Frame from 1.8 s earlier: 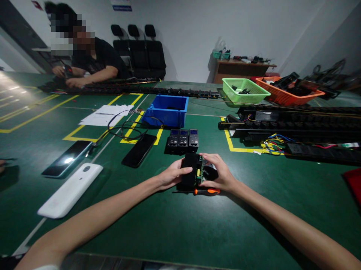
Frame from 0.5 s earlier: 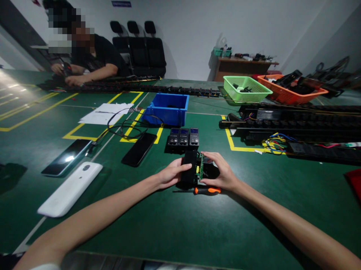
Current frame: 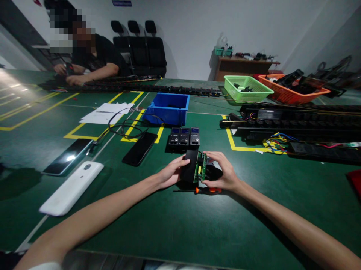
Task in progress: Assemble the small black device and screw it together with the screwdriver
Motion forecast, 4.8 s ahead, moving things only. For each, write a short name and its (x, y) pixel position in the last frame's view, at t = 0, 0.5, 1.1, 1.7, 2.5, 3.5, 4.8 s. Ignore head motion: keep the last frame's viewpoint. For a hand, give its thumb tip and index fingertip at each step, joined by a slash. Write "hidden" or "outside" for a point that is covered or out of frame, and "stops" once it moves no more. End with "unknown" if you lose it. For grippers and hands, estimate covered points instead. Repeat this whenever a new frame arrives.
left hand: (192, 163)/(196, 157) (186, 155)/(195, 155) (185, 155)/(194, 158) (184, 154)/(190, 157) (184, 154)/(193, 156) (186, 154)/(195, 156) (193, 164)/(196, 157)

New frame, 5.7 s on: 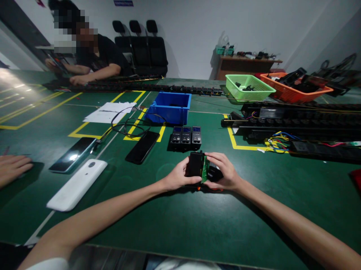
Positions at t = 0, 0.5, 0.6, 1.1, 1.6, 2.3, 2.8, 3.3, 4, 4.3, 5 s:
green circuit board: (204, 169) (203, 168) (203, 168) (201, 167) (192, 165) (192, 165) (192, 164) (190, 164) (189, 163) (190, 163) (195, 164)
left hand: (201, 181)/(202, 158) (201, 180)/(202, 160) (202, 179)/(202, 160) (200, 177)/(202, 160) (194, 164)/(198, 155) (194, 163)/(198, 155) (193, 161)/(197, 156) (191, 157)/(198, 158) (191, 157)/(198, 160) (190, 157)/(194, 155) (191, 157)/(198, 149)
right hand: (206, 182)/(207, 159) (205, 182)/(207, 157) (205, 182)/(207, 157) (204, 181)/(205, 156) (206, 176)/(200, 160) (206, 178)/(198, 163) stops

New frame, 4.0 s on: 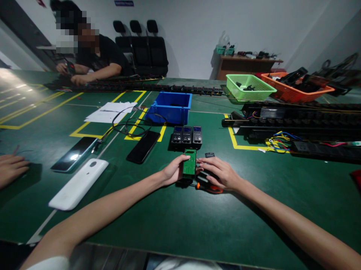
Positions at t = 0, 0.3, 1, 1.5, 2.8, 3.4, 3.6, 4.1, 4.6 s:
green circuit board: (190, 163) (191, 163) (196, 164) stops
left hand: (192, 157)/(199, 160) (191, 157)/(195, 154) (192, 157)/(198, 149) stops

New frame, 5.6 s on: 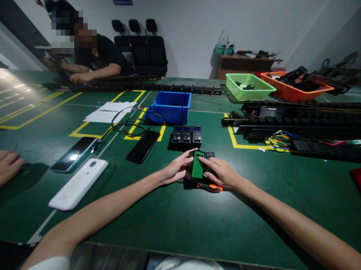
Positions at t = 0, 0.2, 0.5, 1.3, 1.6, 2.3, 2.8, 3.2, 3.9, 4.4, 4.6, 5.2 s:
flat black device cover: (210, 160) (210, 160) (210, 160) (210, 160) (210, 160) (213, 164) (210, 164) (211, 161) (212, 158) (212, 156) (214, 153) (227, 149)
left hand: (194, 158)/(199, 149) (194, 158)/(199, 149) (194, 158)/(199, 149) (194, 158)/(199, 149) (193, 158)/(198, 149) (193, 157)/(199, 149) (193, 157)/(199, 149) (193, 157)/(200, 150) (191, 156)/(199, 151) (195, 162)/(197, 152) (196, 166)/(196, 152) (199, 171)/(198, 155)

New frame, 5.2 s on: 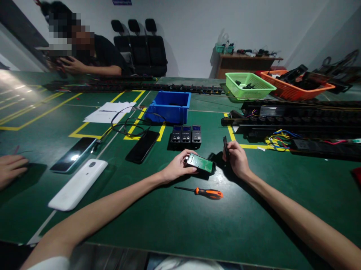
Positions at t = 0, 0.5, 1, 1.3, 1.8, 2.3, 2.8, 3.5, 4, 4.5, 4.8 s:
green circuit board: (200, 163) (200, 165) (191, 162) (193, 163) hidden hidden hidden hidden hidden hidden hidden
flat black device cover: (226, 149) (217, 156) (206, 164) (207, 166) (202, 167) stops
left hand: (198, 171)/(198, 155) (199, 173)/(199, 158) (198, 170)/(199, 156) (199, 172)/(199, 158) (200, 176)/(201, 161) stops
right hand: (228, 150)/(229, 149) (214, 161)/(216, 150) (207, 170)/(203, 156) (206, 174)/(204, 165) (205, 174)/(203, 167) (205, 174)/(203, 167) (205, 174)/(202, 167) (205, 175)/(202, 168) (205, 175)/(201, 168) stops

